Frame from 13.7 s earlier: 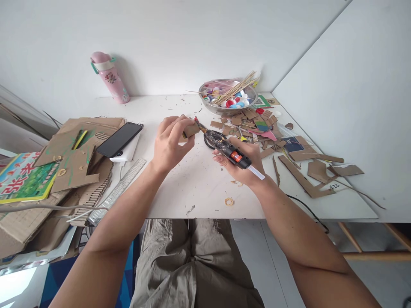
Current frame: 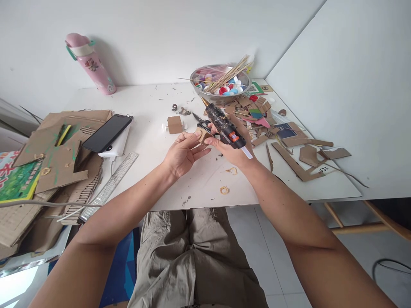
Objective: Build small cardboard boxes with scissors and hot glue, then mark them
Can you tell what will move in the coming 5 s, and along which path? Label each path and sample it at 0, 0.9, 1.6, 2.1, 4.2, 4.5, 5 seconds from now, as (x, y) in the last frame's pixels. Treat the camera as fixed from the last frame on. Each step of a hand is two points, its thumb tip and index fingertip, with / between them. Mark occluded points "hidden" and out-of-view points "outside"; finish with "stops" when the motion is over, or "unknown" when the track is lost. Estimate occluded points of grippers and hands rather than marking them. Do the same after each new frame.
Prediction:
small cardboard box: (203, 135) (201, 136) (194, 129) (177, 118) (171, 113) (168, 109) (166, 115)
black hot glue gun: (224, 126) (219, 127) (232, 117) (249, 125) (203, 160) stops
black scissors: (202, 123) (202, 123) (202, 123) (202, 123) (201, 124) (191, 124) (188, 126)
left hand: (204, 129)/(189, 136) (203, 131)/(184, 137) (198, 125)/(178, 129) (179, 110)/(161, 119) (169, 105)/(155, 112) (165, 102)/(153, 112) (174, 105)/(154, 113)
right hand: (199, 135)/(208, 132) (196, 141)/(209, 133) (206, 126)/(216, 122) (234, 135)/(242, 128) (185, 128)/(201, 132) (175, 140)/(190, 136) (176, 139)/(193, 133)

